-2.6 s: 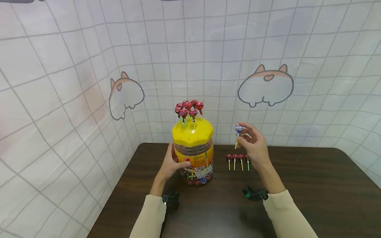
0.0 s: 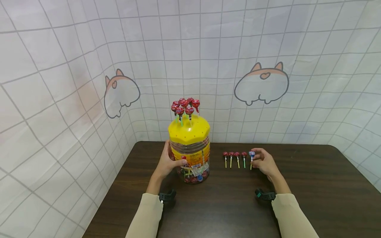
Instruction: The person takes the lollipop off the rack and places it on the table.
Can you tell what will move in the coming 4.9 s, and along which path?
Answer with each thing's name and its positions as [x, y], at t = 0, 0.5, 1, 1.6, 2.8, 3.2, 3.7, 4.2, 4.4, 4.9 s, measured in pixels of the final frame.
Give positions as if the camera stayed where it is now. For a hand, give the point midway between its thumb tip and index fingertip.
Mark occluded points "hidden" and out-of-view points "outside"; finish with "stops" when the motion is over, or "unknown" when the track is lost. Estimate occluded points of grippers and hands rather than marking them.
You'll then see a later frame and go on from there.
dark red lollipop with yellow stick: [190, 114] [190, 114] [190, 114] [190, 114] [190, 114] [190, 114] [190, 114] [191, 110] [196, 106] [208, 113]
right hand: [248, 155] [248, 155] [247, 155] [247, 155] [242, 143] [220, 119] [192, 114] [190, 110] [193, 107] [206, 113]

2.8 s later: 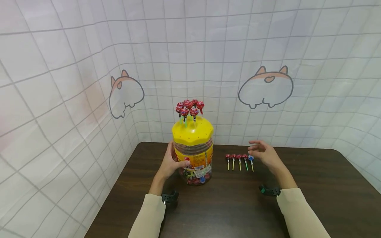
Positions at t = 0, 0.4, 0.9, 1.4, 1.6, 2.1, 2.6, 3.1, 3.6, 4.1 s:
dark red lollipop with yellow stick: [194, 115] [194, 115] [194, 115] [195, 112] [200, 108] [212, 115] [222, 123] [235, 131] [244, 136] [252, 141]
right hand: [245, 145] [224, 121] [196, 115] [195, 112] [198, 108] [211, 115] [220, 122] [232, 129] [240, 134] [247, 140]

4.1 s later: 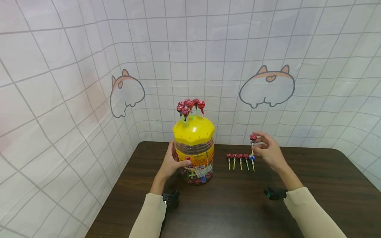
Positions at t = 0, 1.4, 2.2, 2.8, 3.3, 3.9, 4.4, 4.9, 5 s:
dark red lollipop with yellow stick: [253, 141] [258, 155] [260, 157] [260, 159] stops
right hand: [248, 139] [254, 153] [256, 155] [255, 156] [255, 158] [255, 158] [249, 144] [218, 119] [213, 114]

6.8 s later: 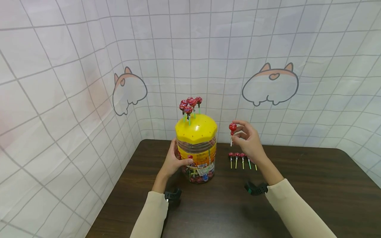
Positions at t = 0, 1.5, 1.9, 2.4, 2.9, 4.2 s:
bright red lollipop with white stick: [232, 130] [234, 168] [234, 170] stops
right hand: [230, 129] [231, 165] [231, 167] [230, 167] [230, 169] [199, 118]

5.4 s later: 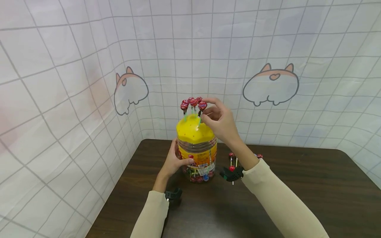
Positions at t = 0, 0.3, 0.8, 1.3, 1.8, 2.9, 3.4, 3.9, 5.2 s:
dark red lollipop with green stick: [201, 109] [213, 119] [228, 132] [238, 145] [241, 158] [240, 172] [240, 172] [239, 173] [240, 176]
right hand: [201, 109] [211, 117] [225, 130] [234, 143] [238, 154] [236, 169] [237, 170] [236, 171] [203, 111]

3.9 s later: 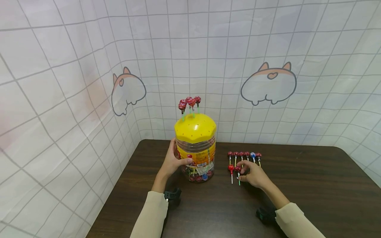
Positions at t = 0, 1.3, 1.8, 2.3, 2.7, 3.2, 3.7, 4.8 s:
pinkish red lollipop with green stick: [192, 104] [192, 104] [192, 104] [194, 100] [200, 104] [215, 117] [230, 130] [248, 155]
right hand: [235, 170] [201, 111] [193, 107] [193, 100] [198, 104] [212, 116] [227, 129] [244, 152]

